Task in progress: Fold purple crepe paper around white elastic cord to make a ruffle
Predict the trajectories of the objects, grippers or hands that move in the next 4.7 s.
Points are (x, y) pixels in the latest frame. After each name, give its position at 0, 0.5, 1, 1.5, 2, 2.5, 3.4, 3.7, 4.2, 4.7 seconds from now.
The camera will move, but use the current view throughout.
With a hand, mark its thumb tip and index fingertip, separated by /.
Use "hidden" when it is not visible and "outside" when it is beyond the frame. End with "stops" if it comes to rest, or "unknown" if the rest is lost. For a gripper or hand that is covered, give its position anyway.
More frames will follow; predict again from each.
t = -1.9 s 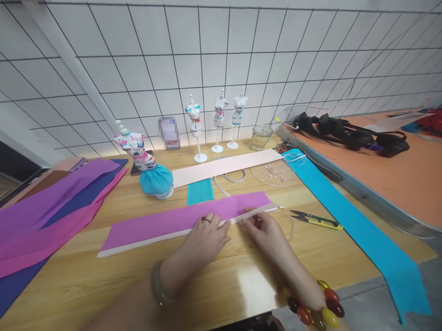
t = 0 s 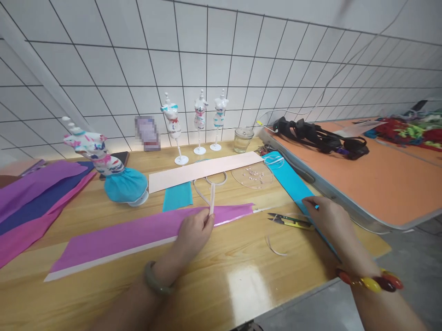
white tape backing strip: (283, 208) (290, 217) (296, 215) stops
left hand: (212, 216)/(207, 227) (213, 216)/(209, 228) (221, 226)/(223, 218) (220, 233)/(220, 212) (218, 231)/(221, 220) (210, 223)/(213, 217) unknown
right hand: (306, 203)/(304, 204) (302, 199)/(300, 190) (227, 219)/(226, 213) (251, 221)/(251, 226) (256, 216)/(251, 219) (254, 217)/(250, 213) (250, 211)/(246, 204) (249, 211)/(244, 200) (250, 211)/(245, 200) (250, 208)/(248, 200)

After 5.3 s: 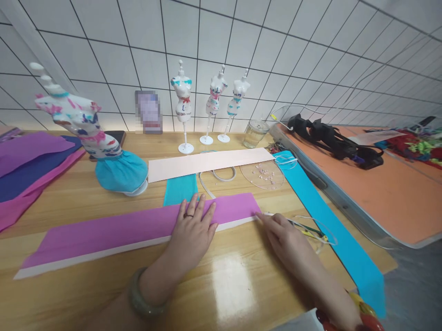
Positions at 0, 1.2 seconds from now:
right hand: (270, 227)/(256, 213) (257, 241)/(238, 220)

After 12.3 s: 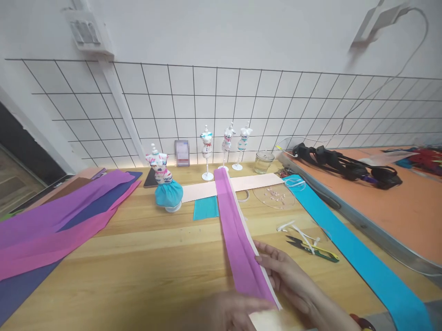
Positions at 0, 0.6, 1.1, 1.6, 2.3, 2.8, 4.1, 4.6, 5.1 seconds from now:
purple crepe paper strip: (236, 239) (231, 223) (221, 194) (222, 194) (220, 194) (217, 191) (211, 189) (211, 188) (214, 189)
narrow white trim strip: (249, 237) (245, 223) (234, 194) (233, 193) (231, 193) (228, 191) (221, 186) (222, 187) (224, 189)
yellow and black thread snips: (313, 249) (313, 249) (313, 249) (313, 249) (306, 242) hidden (252, 206) (248, 207) (244, 212)
left hand: (266, 316)/(268, 311) (238, 226)/(244, 227) (232, 202)/(232, 193) (233, 202)/(232, 195) (236, 203)/(231, 194) (233, 199)/(226, 189) (227, 195)/(224, 190) (227, 202)/(222, 191) (230, 209)/(226, 200)
right hand: (255, 258)/(248, 244) (246, 253)/(243, 234) (239, 218)/(240, 208) (243, 213)/(245, 205) (331, 264)/(314, 252) unknown

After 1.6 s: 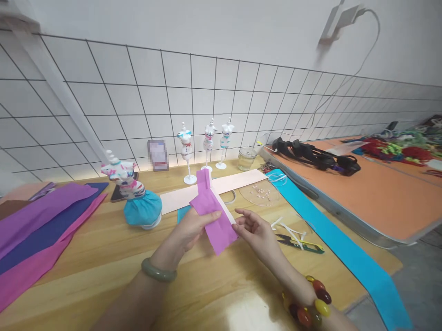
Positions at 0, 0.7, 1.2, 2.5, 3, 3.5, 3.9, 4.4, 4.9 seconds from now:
purple crepe paper strip: (207, 204) (205, 204) (202, 201) (194, 198) (194, 197) (198, 198) (194, 196) (202, 200) (203, 200)
narrow white trim strip: (220, 201) (217, 202) (214, 200) (205, 193) (206, 195) (210, 197) (205, 194) (216, 199) (217, 199)
yellow and black thread snips: (301, 245) (295, 240) hidden (241, 213) (237, 214) (233, 221) (222, 234) (230, 248) (226, 249)
left hand: (221, 213)/(219, 203) (225, 214)/(218, 202) (220, 209)/(212, 197) (214, 205)/(209, 197) (214, 212)/(207, 199) (219, 220)/(212, 209) (209, 219)/(205, 202) (215, 231)/(210, 218) (217, 232)/(210, 224)
right hand: (233, 225)/(234, 212) (320, 259)/(303, 249) unknown

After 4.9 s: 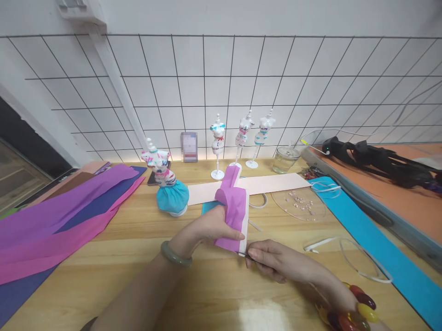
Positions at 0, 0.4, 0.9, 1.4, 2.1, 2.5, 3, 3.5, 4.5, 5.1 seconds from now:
purple crepe paper strip: (232, 200) (231, 199) (218, 191) (209, 187) (215, 192) stops
narrow white trim strip: (247, 201) (247, 201) (231, 190) (223, 186) (229, 189) stops
yellow and black thread snips: (253, 259) (250, 258) (248, 248) (258, 238) (258, 236) (258, 236) (256, 233) stops
left hand: (244, 237)/(236, 226) (245, 237)/(236, 222) (241, 212)/(234, 197) (233, 197)/(226, 185) (246, 208)/(236, 197) (247, 208)/(236, 199) stops
right hand: (248, 250)/(249, 268) (248, 252)/(252, 269) (249, 244)/(247, 262) (255, 226)/(247, 238) (256, 224)/(247, 235) stops

